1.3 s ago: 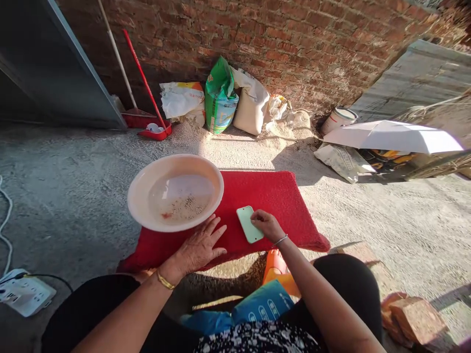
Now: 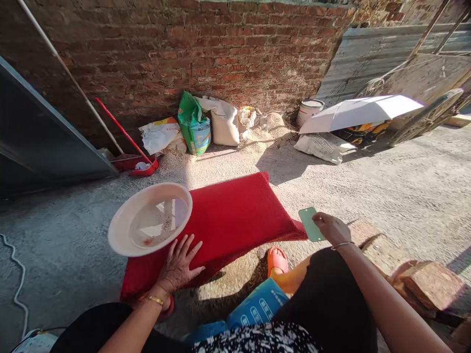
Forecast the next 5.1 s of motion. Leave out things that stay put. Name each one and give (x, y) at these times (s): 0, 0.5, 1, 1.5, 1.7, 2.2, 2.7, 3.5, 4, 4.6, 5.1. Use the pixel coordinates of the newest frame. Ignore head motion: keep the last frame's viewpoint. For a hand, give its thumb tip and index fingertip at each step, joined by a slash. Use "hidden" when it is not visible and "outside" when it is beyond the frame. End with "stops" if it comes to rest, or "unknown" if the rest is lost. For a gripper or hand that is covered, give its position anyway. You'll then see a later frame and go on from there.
light green scrub brush: (312, 224) (224, 225) (222, 217) (274, 199) (292, 197) (215, 225) (262, 191) (252, 190) (234, 189) (266, 180) (198, 190)
left hand: (200, 264)/(201, 243) (198, 267)/(200, 244) (198, 267)/(200, 244) (199, 267)/(200, 244) (199, 268)/(200, 244) (199, 272)/(201, 245) (203, 270)/(203, 244) (204, 269)/(204, 244) (207, 271)/(208, 243) stops
right hand: (312, 220)/(309, 221) (228, 219)/(224, 219) (216, 227)/(218, 216) (269, 203)/(269, 197) (282, 198)/(285, 194) (218, 233)/(213, 226) (261, 197)/(262, 191) (250, 196)/(253, 191) (230, 196)/(234, 191) (261, 184)/(267, 182) (197, 195)/(201, 191)

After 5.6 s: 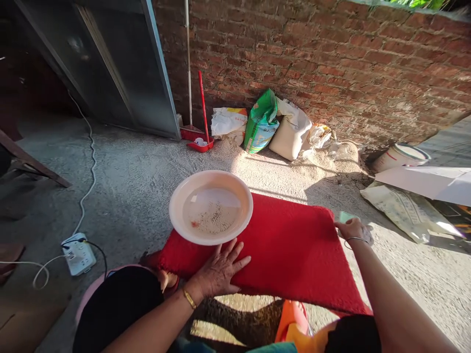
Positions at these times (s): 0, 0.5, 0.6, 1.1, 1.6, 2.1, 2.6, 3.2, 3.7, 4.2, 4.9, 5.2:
light green scrub brush: (256, 202) (256, 211) (271, 215) (322, 238) (289, 236) (345, 262) (318, 261) (236, 282) (380, 323) (239, 285) (248, 250) (234, 251)
left hand: (237, 288)/(249, 259) (237, 288)/(249, 258) (237, 287)/(250, 258) (239, 288)/(250, 259) (240, 290)/(245, 259) (239, 290)/(245, 259) (239, 286)/(245, 260) (223, 261)/(241, 257) (222, 263)/(241, 261) (199, 265)/(202, 273) (194, 248)/(202, 242) (194, 246)/(201, 239)

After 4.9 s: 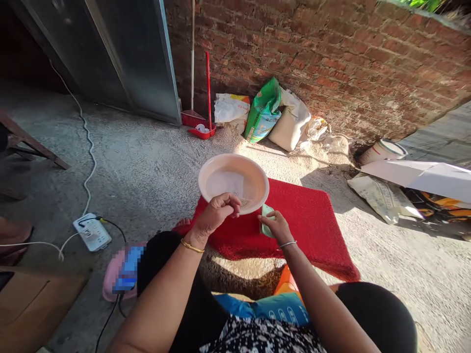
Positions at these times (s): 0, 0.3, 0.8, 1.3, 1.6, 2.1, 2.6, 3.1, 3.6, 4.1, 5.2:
light green scrub brush: (267, 220) (253, 222) (292, 226) (260, 220) (260, 220) (260, 220) (260, 220) (265, 222) (277, 234) (279, 232) (332, 225)
left hand: (234, 212)/(240, 207) (233, 211)/(238, 205) (234, 210)/(239, 206) (236, 206)/(239, 203) (249, 231)/(258, 234) (251, 232)/(252, 233) (252, 224)/(247, 226) (259, 227)/(256, 231) (269, 243)/(265, 247) (278, 251)/(275, 248) (250, 230)/(248, 232)
right hand: (260, 217)/(267, 220) (254, 215)/(257, 216) (288, 223)/(291, 224) (281, 228)/(281, 226) (356, 285)/(354, 287) (361, 298)/(360, 300) (354, 296)/(359, 306) (285, 240)/(285, 230) (275, 239)/(272, 228) (279, 239)/(275, 227) (323, 228)/(330, 225)

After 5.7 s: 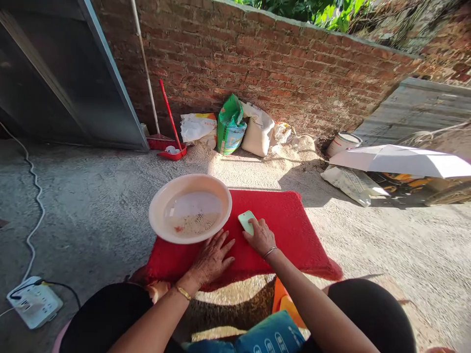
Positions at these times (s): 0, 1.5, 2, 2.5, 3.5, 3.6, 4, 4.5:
light green scrub brush: (249, 224) (326, 230) (333, 233) (332, 235) (335, 245) (300, 224) (251, 213) hidden
right hand: (245, 233)/(249, 223) (320, 234)/(322, 231) (327, 236)/(325, 235) (324, 239)/(327, 235) (328, 250)/(335, 245) (298, 231)/(300, 223) (253, 221)/(254, 212) unknown

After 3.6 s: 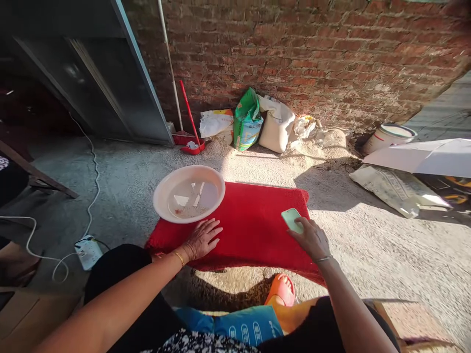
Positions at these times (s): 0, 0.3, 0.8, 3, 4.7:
light green scrub brush: (294, 222) (245, 206) hidden (319, 209) hidden
right hand: (290, 229)/(296, 221) (246, 213)/(249, 205) unknown

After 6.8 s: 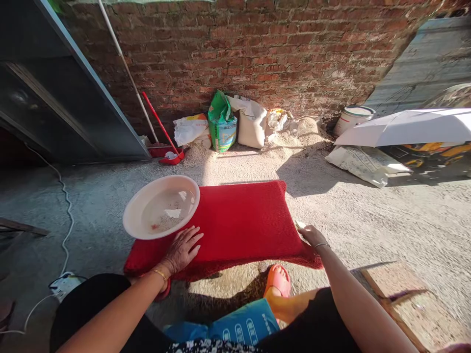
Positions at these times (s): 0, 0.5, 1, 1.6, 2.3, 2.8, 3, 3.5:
light green scrub brush: (302, 228) (249, 232) (299, 216) (265, 234) (241, 245) (222, 275) (220, 282) (132, 262)
right hand: (298, 225)/(301, 229) (247, 242)/(250, 232) (292, 222)/(300, 216) (261, 243)/(266, 234) (246, 256)/(246, 245) (230, 284)/(226, 268) (221, 296)/(220, 276) (266, 231)/(270, 222)

